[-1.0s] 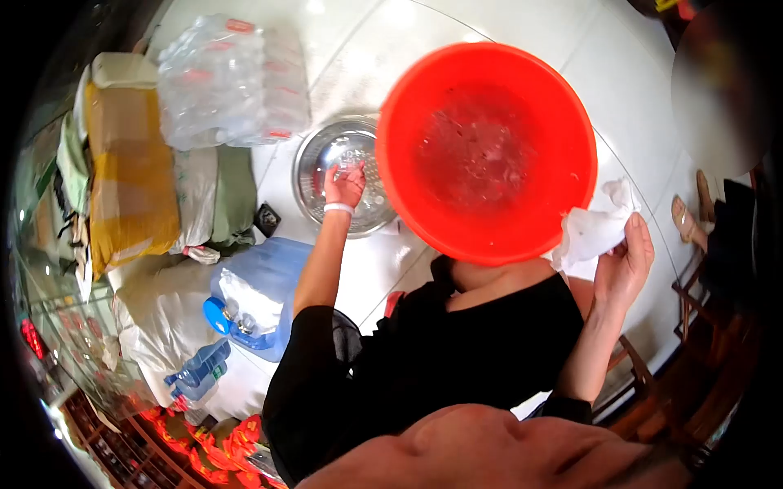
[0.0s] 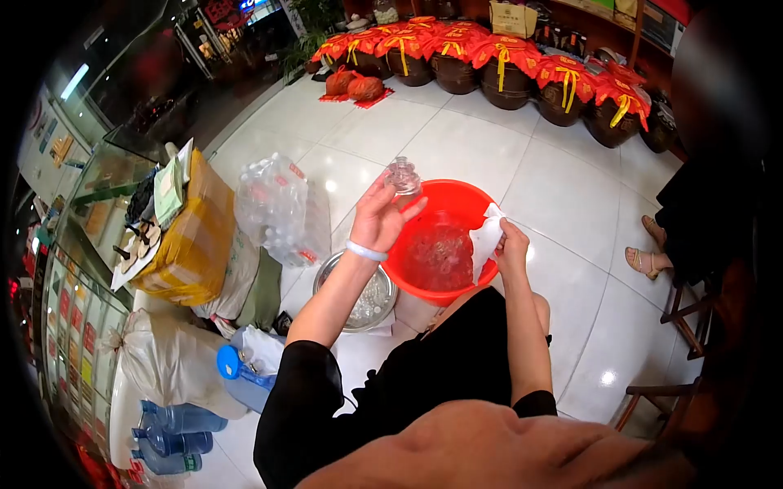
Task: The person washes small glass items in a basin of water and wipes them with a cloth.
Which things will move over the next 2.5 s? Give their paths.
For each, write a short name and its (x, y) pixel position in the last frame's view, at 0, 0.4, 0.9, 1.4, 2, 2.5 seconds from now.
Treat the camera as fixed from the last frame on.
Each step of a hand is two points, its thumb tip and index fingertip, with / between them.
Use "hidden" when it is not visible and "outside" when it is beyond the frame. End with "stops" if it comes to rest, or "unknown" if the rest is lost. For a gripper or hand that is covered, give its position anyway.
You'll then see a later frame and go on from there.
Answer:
small clear glass cup: (403, 177) (409, 187) (374, 186) (358, 204) (345, 293) hidden
left hand: (386, 187)/(403, 170) (421, 208)/(388, 175) (390, 202)/(352, 173) (368, 215)/(344, 203) (356, 289)/(353, 292) (346, 259)/(361, 261)
right hand: (504, 220)/(497, 225) (504, 217)/(497, 219) (497, 216)/(491, 221) (491, 215)/(486, 220) stops

